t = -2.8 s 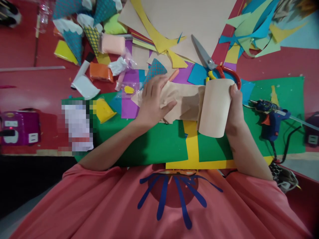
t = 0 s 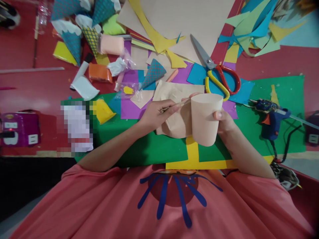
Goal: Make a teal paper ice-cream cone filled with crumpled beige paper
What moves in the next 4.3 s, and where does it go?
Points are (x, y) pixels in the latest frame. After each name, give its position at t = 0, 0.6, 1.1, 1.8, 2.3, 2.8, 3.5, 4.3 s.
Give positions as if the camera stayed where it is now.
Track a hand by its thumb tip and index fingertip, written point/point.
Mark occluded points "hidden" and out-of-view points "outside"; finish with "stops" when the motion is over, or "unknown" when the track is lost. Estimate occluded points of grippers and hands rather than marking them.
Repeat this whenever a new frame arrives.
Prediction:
beige paper roll: (206, 119) (208, 121) (207, 119) (213, 111) (245, 82) (297, 35) (277, 48) (277, 48)
beige paper sheet: (177, 119) (175, 121) (175, 124) (170, 128) (174, 119) (173, 122) (178, 119) (188, 111)
beige paper sheet: (169, 92) (169, 92) (169, 92) (169, 92) (169, 92) (169, 92) (148, 91) (138, 94)
left hand: (181, 105)/(175, 113) (175, 103)/(176, 108) (184, 120)/(174, 125) (183, 127)/(177, 129) (177, 112)/(177, 113) (178, 111)/(167, 115) (182, 107)/(173, 112) (185, 119)/(190, 101)
right hand: (215, 111)/(195, 97) (227, 111)/(199, 94) (210, 111)/(196, 95) (221, 93)/(205, 88) unknown

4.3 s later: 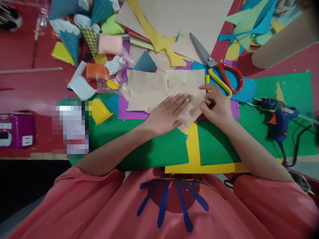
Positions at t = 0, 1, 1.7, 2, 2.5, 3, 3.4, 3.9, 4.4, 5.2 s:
beige paper sheet: (188, 111) (181, 107) (184, 105) (184, 104) (185, 103) (184, 103) (181, 100) (184, 102) (182, 102) (186, 90)
left hand: (185, 120)/(190, 101) (174, 128)/(179, 113) (172, 108)/(169, 114) (171, 102)/(167, 107) (172, 101)/(166, 106) (171, 101)/(168, 99) (187, 128)/(191, 104) (176, 131)/(178, 106) (158, 120)/(162, 110) (181, 89)/(177, 101)
right hand: (199, 101)/(196, 87) (189, 122)/(185, 123) (194, 116)/(197, 115) (199, 109)/(202, 114) (201, 109)/(204, 114) (201, 110)/(191, 103) (197, 114)/(186, 109) (211, 122)/(202, 115) (205, 115)/(206, 115) (212, 86)/(216, 63)

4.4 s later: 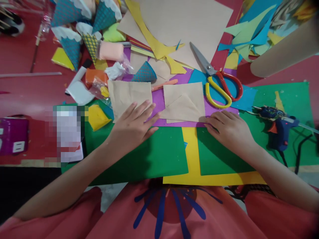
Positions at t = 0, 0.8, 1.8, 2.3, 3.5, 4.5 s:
beige paper sheet: (181, 110) (186, 98) (180, 104) (181, 105) (179, 105) (178, 118)
left hand: (157, 127)/(161, 116) (181, 97)/(177, 108) (184, 110)/(179, 109) (187, 112)/(182, 106) (179, 109)/(179, 105) (178, 106)/(178, 109)
right hand: (205, 123)/(205, 122) (212, 97)/(216, 74) (189, 110)/(192, 106) (192, 113)/(192, 106) (194, 106)/(195, 106) (199, 108)/(195, 108)

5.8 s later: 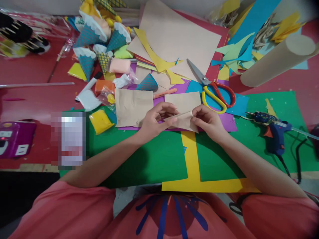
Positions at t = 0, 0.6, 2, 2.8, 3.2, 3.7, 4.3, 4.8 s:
beige paper sheet: (184, 121) (186, 125) (180, 118) (182, 123) (179, 120) (178, 117) (178, 121) (177, 122)
left hand: (179, 118)/(174, 110) (183, 122)/(176, 120) (188, 118)/(180, 113) (178, 113)/(174, 115) (176, 110)/(166, 105) (187, 119)/(183, 118) (187, 120)/(182, 118) (183, 120)/(181, 115)
right hand: (188, 120)/(193, 117) (188, 118)/(192, 122) (192, 113)/(193, 118) (187, 117)/(187, 119) (187, 117)/(191, 121) (185, 119)/(189, 124) (189, 119)/(189, 118) (191, 119)/(187, 118)

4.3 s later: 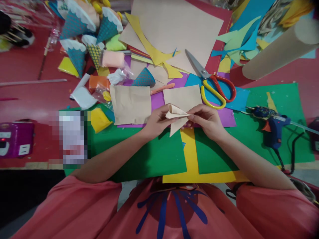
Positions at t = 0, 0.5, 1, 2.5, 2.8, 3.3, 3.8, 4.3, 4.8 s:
beige paper sheet: (177, 118) (175, 120) (176, 118) (180, 121) stops
left hand: (185, 118)/(180, 115) (181, 118)/(180, 112) (181, 114)/(181, 113) (171, 119)/(182, 122) (174, 119)/(184, 123) (189, 122)/(182, 122) (188, 122)/(186, 123) (188, 122)/(182, 118) (186, 117)/(179, 117)
right hand: (188, 117)/(188, 115) (190, 116)/(185, 116) (192, 111)/(189, 114) (193, 108)/(188, 104) (189, 112)/(189, 117) (185, 119)/(186, 115) (185, 120)/(189, 117) (187, 120)/(189, 118) (186, 121)/(185, 115)

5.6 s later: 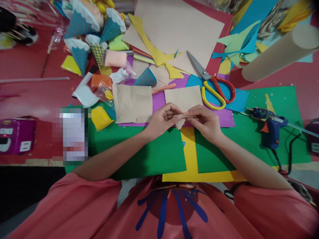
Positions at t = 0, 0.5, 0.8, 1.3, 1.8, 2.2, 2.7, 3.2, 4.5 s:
beige paper sheet: (182, 119) (183, 116) (181, 118) (179, 120) (182, 118) (181, 118) (186, 115) (188, 116) (205, 106)
teal patterned paper cone: (146, 78) (146, 78) (146, 78) (146, 78) (146, 78) (146, 78) (146, 78) (146, 78) (171, 110)
left hand: (186, 117)/(179, 115) (185, 118)/(181, 115) (183, 121)/(185, 115) (184, 122)/(182, 120) (183, 121)/(179, 117) (183, 121)/(177, 117) (180, 111)/(179, 113) (178, 118)/(180, 116) (174, 113)/(176, 99)
right hand: (186, 118)/(183, 117) (185, 119)/(186, 112) (187, 119)/(187, 117) (186, 122)/(188, 122) (179, 128)/(184, 110) (182, 122)/(181, 119) (189, 114)/(189, 116) (188, 116)/(191, 117) (203, 109)/(207, 106)

